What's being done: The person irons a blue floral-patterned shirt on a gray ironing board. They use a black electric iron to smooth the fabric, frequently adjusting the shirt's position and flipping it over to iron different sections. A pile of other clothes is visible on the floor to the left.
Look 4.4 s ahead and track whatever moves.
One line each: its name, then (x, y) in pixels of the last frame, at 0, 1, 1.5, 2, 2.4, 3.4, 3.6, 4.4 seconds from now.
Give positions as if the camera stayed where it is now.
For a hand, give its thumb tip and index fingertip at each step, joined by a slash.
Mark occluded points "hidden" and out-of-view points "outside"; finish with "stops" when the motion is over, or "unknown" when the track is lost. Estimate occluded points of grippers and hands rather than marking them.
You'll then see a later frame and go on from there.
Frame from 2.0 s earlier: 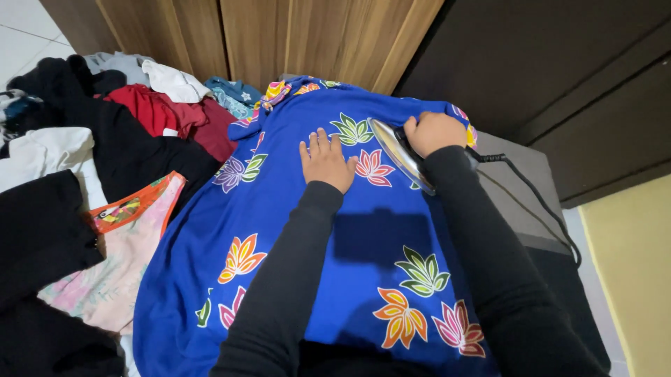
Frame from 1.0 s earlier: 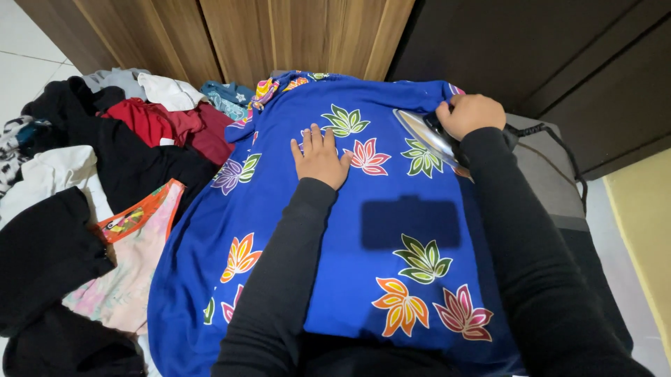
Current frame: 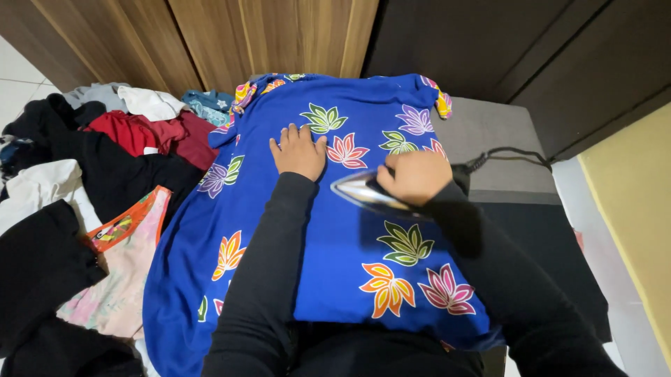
black electric iron: (386, 193) (481, 240) (444, 168) (443, 160) (451, 250) (363, 131) (350, 127) (348, 252)
left hand: (324, 136)/(304, 127) (331, 142)/(310, 129) (330, 144)/(309, 128) (329, 146)/(310, 128) (326, 158)/(310, 139) (287, 253)/(270, 226) (281, 248)/(263, 224) (276, 253)/(245, 227)
right hand: (378, 169)/(396, 174) (473, 214)/(494, 208) (443, 135)/(461, 139) (440, 124)/(455, 126) (443, 227)/(465, 222) (361, 95)/(369, 103) (350, 94)/(358, 102) (337, 218)/(351, 217)

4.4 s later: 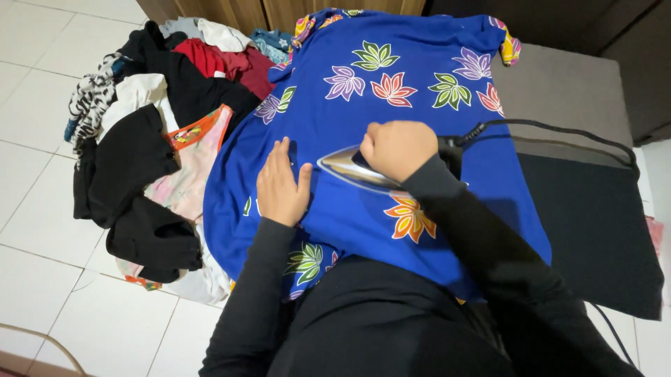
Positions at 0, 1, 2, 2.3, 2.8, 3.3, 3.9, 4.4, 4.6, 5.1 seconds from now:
black electric iron: (372, 169) (506, 151) (549, 46) (639, 32) (638, 29) (640, 41) stops
blue floral shirt: (351, 147) (351, 147) (351, 147) (351, 147) (351, 147) (368, 156) (363, 157) (381, 158) stops
left hand: (309, 165)/(285, 139) (328, 174)/(307, 148) (319, 169)/(307, 141) (320, 167)/(309, 140) (317, 162)/(298, 134) (260, 155)/(237, 129) (214, 97)/(213, 94) (281, 142)/(267, 149) (261, 126)/(256, 131) (293, 149)/(278, 146)
right hand: (367, 137)/(381, 142) (514, 111)/(517, 131) (594, 6)/(587, 15) outside/(664, 50) (667, 58)/(666, 57) (571, 105)/(570, 100) (497, 130)/(504, 131) (505, 126)/(510, 126) (506, 125)/(512, 124) (498, 148)/(502, 153)

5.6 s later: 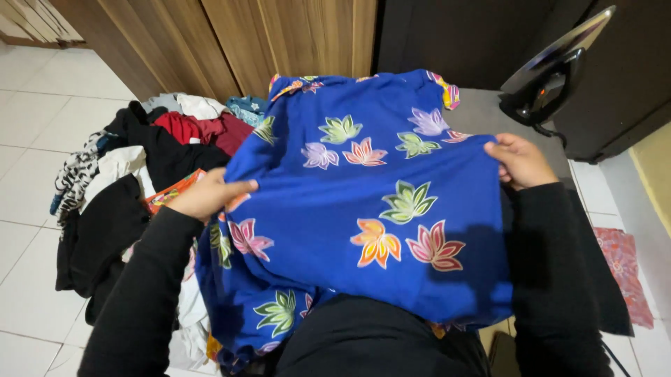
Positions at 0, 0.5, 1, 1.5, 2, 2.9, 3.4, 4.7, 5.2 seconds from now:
black electric iron: (547, 79) (547, 79) (547, 79) (547, 79) (547, 79) (549, 85) (491, 146) (438, 140) (399, 225)
blue floral shirt: (359, 199) (367, 182) (366, 193) (365, 183) (366, 182) (359, 188) stops
left hand: (252, 188)/(248, 188) (255, 42)/(249, 37) (286, 91)/(266, 93) (254, 226)/(246, 223) (280, 278)/(295, 262) (325, 315)/(339, 260) (360, 285)/(358, 253) (344, 237)/(339, 241) (324, 245)/(323, 240)
right hand: (486, 145)/(488, 147) (488, 35)/(489, 37) (451, 84)/(465, 71) (512, 225)/(501, 220) (522, 244)/(521, 222) (551, 105)/(579, 95) (503, 143)/(522, 141) (426, 121)/(453, 126) (398, 222)/(425, 209)

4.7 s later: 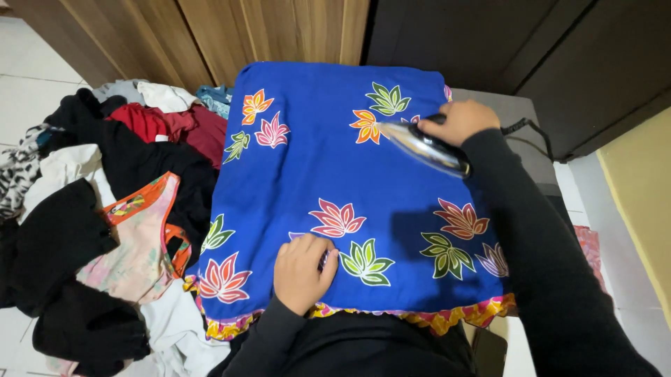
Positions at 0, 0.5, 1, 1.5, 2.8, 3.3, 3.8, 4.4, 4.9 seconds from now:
black electric iron: (432, 145) (399, 240) (353, 162) (340, 145) (307, 127) (286, 192) (332, 231) (401, 135) (398, 186)
left hand: (335, 251)/(329, 254) (314, 259)/(312, 254) (290, 248)/(287, 251) (282, 249)/(277, 245) (198, 243)/(197, 246) (199, 265)/(210, 267) (185, 288)/(174, 289) (309, 239)/(303, 221) (309, 235)/(301, 218)
right hand: (418, 123)/(444, 128) (392, 233)/(420, 218) (341, 147)/(371, 148) (321, 125)/(354, 123) (288, 106)/(318, 110) (268, 182)/(301, 171) (320, 221)/(346, 209) (386, 113)/(413, 116) (388, 175)/(410, 168)

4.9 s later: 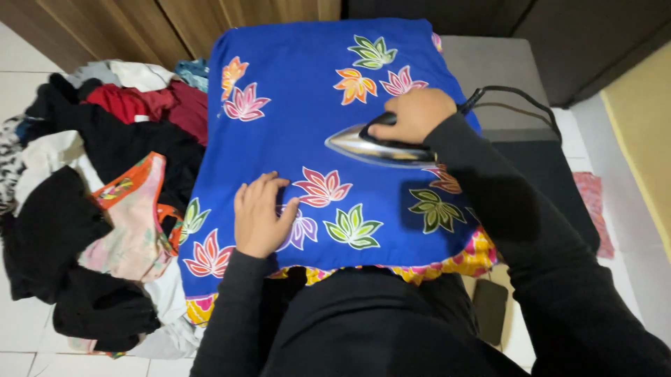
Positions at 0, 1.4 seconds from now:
black electric iron: (383, 143) (457, 80)
left hand: (297, 202)/(287, 186) (383, 203)/(374, 174)
right hand: (372, 133)/(396, 124) (448, 52)/(482, 75)

